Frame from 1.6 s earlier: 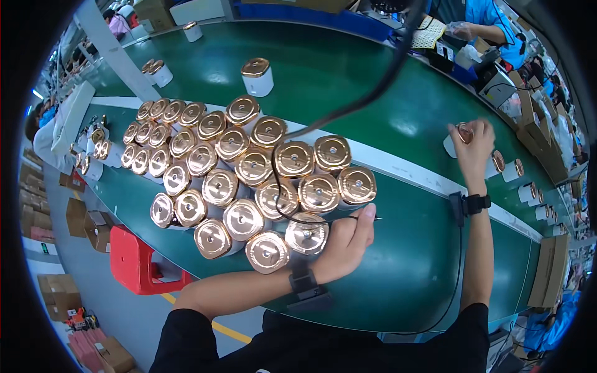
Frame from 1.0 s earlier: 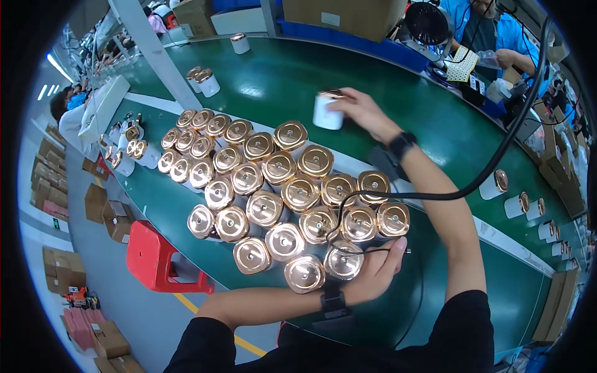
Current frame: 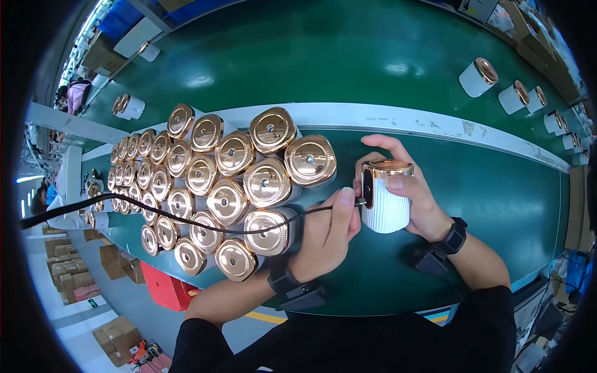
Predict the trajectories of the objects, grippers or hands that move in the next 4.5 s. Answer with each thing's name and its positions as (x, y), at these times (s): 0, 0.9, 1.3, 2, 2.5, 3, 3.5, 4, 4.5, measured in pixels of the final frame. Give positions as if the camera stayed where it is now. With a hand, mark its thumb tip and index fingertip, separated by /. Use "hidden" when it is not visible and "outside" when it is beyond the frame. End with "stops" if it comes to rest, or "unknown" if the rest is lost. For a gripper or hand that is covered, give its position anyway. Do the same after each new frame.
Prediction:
black charging cable: (187, 222) (193, 217) (189, 217) (192, 212) (193, 207) (194, 209) (191, 198) (193, 199) (200, 174)
white ribbed device with gold lid: (386, 195) (380, 201) (378, 202) (377, 200) (381, 200) (383, 204) (486, 77) (490, 79) (527, 108)
left hand: (344, 190)/(352, 224) (345, 187)/(345, 227) (349, 190)/(347, 227) (354, 193)/(351, 226) (357, 195)/(353, 227) (357, 197)/(357, 229) (356, 191)/(351, 221) (364, 199)/(353, 224) (369, 198)/(353, 221)
right hand: (387, 180)/(365, 140) (369, 198)/(366, 153) (376, 190)/(371, 154) (378, 182)/(368, 157) (377, 184)/(370, 160) (378, 190)/(372, 164) (481, 68)/(499, 73) (491, 73)/(509, 76) (494, 79)/(507, 72)

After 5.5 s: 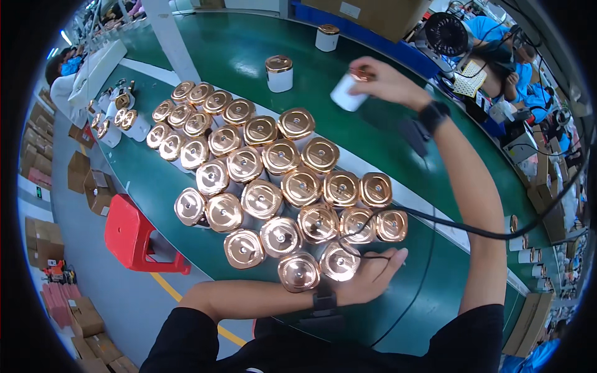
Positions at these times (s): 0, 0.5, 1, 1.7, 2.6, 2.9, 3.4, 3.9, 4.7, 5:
black charging cable: (410, 212) (284, 193) (271, 237) (272, 222) (394, 190) (402, 197) (352, 181) (276, 226) (269, 229) (267, 222)
white ribbed device with gold lid: (352, 90) (459, 252) (439, 265) (434, 268) (507, 248) (518, 243) stops
white ribbed device with gold lid: (279, 74) (279, 74) (279, 74) (279, 74) (279, 74) (279, 74) (453, 206) (437, 255) stops
left hand: (401, 255)/(398, 264) (391, 248)/(379, 270) (394, 259)/(379, 273) (394, 260)/(382, 271) (393, 249)/(383, 271) (399, 253)/(389, 269) (394, 250)/(379, 275) stops
right hand: (355, 94)/(357, 72) (453, 233)/(437, 208) (411, 255)/(418, 230) (411, 249)/(410, 234) (472, 173)/(491, 173) (354, 118)/(371, 80) (455, 184)/(432, 173) (409, 251)/(417, 225) (406, 252)/(415, 226) (411, 249)/(418, 225)

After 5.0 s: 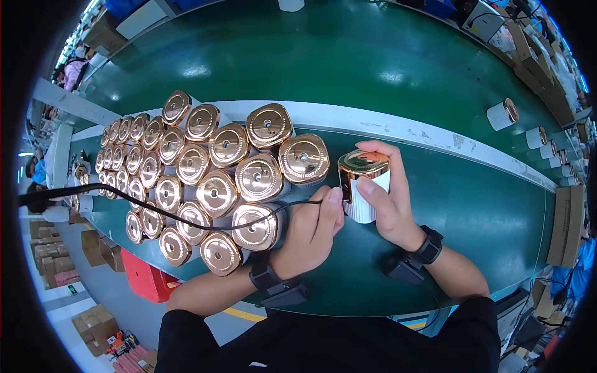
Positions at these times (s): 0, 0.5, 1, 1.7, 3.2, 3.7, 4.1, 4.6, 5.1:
black charging cable: (173, 216) (173, 233) (172, 216) (419, 196) (183, 249) (183, 223) (173, 200) (173, 212) (178, 217)
white ribbed device with gold lid: (365, 186) (362, 194) (366, 193) (512, 114) stops
white ribbed device with gold lid: (291, 5) (291, 5) (291, 5) (291, 5) (359, 192) (367, 179) (474, 90) (513, 113) (513, 113)
left hand: (334, 192)/(336, 220) (340, 198)/(337, 216) (341, 194)/(339, 216) (346, 201)/(345, 219) (338, 201)/(333, 224) (334, 194)/(330, 224) (338, 195)/(334, 226) (328, 191)/(326, 228) (327, 192)/(324, 223)
right hand: (358, 181)/(361, 146) (361, 176)/(363, 151) (362, 172)/(364, 151) (394, 28)/(419, 11) (356, 186)/(362, 149) (368, 164)/(373, 133) (466, 92)/(487, 90) (473, 107)/(477, 109) (448, 118)/(448, 117)

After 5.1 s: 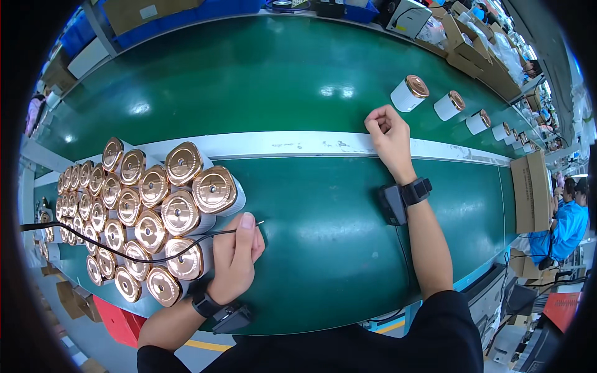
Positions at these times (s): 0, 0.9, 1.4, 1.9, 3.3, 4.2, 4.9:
black charging cable: (121, 255) (107, 229) (106, 236) (119, 226) (216, 136) (233, 139) (199, 81)
left hand: (244, 216)/(251, 246) (256, 215)/(258, 242) (255, 215)/(257, 242) (261, 219)/(263, 242) (277, 215)/(277, 228) (274, 221)/(271, 234) (285, 194)/(288, 196)
right hand: (370, 120)/(370, 119) (358, 124)/(372, 132) (328, 152)/(344, 137) (340, 141)/(345, 143) (373, 123)/(379, 143) (376, 129)/(371, 136) (345, 134)/(352, 119)

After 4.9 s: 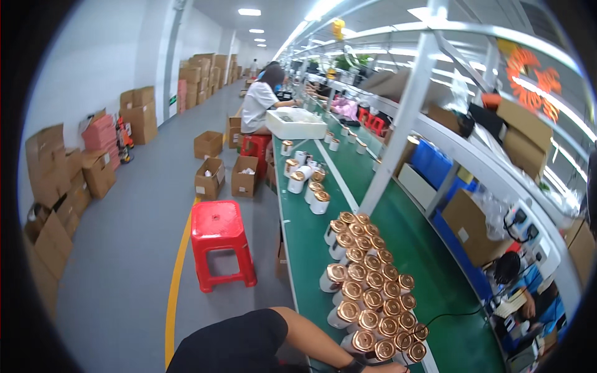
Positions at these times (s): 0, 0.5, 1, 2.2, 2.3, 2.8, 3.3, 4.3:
black charging cable: (452, 314) hidden hidden (388, 357) (391, 357) (391, 347) (385, 345) (376, 361)
left hand: outside (424, 369)/outside outside (394, 365)/(390, 365) (392, 370)/(392, 369) (390, 372)/(390, 372) outside outside

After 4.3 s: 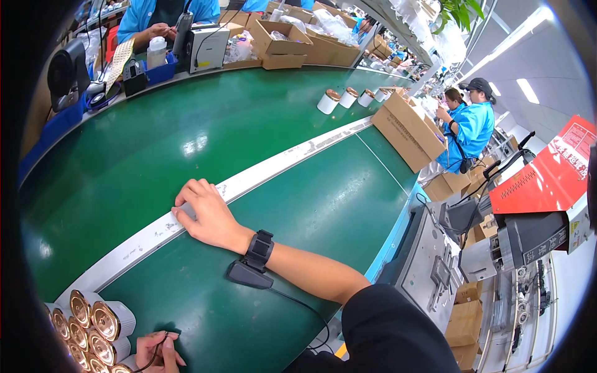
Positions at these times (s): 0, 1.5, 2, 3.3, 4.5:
black charging cable: (149, 361) (111, 363) (113, 365) (81, 321) (93, 245)
left hand: (169, 342)/(165, 332) (184, 344)/(182, 338) (183, 344)/(180, 338) (195, 340)/(190, 328) (187, 334)/(184, 326)
right hand: (179, 212)/(183, 207) (182, 212)/(184, 205) (181, 212)/(183, 206) (189, 205)/(191, 201) (184, 201)/(194, 191)

